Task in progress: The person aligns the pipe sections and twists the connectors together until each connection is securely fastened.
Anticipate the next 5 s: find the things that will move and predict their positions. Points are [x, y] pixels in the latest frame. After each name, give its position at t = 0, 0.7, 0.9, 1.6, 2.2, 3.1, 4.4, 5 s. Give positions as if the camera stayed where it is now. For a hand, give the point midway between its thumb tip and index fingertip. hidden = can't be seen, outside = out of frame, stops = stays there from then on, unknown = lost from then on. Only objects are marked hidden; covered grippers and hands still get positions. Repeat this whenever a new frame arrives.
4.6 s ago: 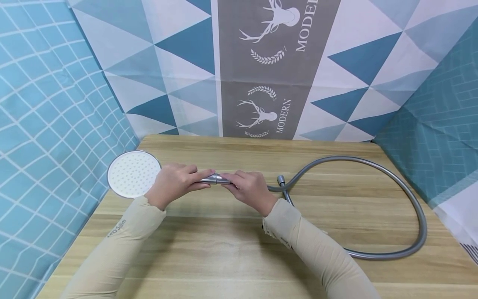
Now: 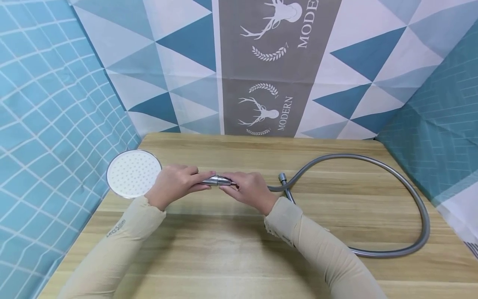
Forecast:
white and chrome shower head: [137, 174] [136, 174] [138, 174] [139, 175] [138, 176] [136, 177] [145, 179] [154, 179]
left hand: [207, 182] [207, 181] [207, 181] [208, 180] [207, 179] [207, 180] [197, 183] [197, 186]

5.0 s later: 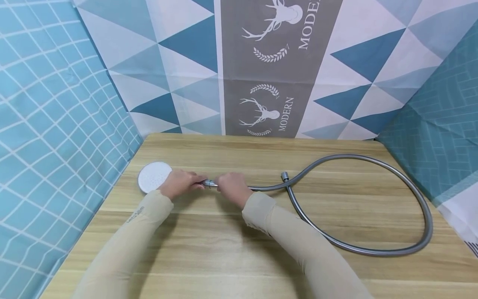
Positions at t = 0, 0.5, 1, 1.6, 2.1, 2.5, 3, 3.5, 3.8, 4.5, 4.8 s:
left hand: [199, 186] [197, 195] [197, 196] [195, 195] [195, 187] [180, 187] [148, 201] [144, 207] [147, 207] [149, 213] [149, 215]

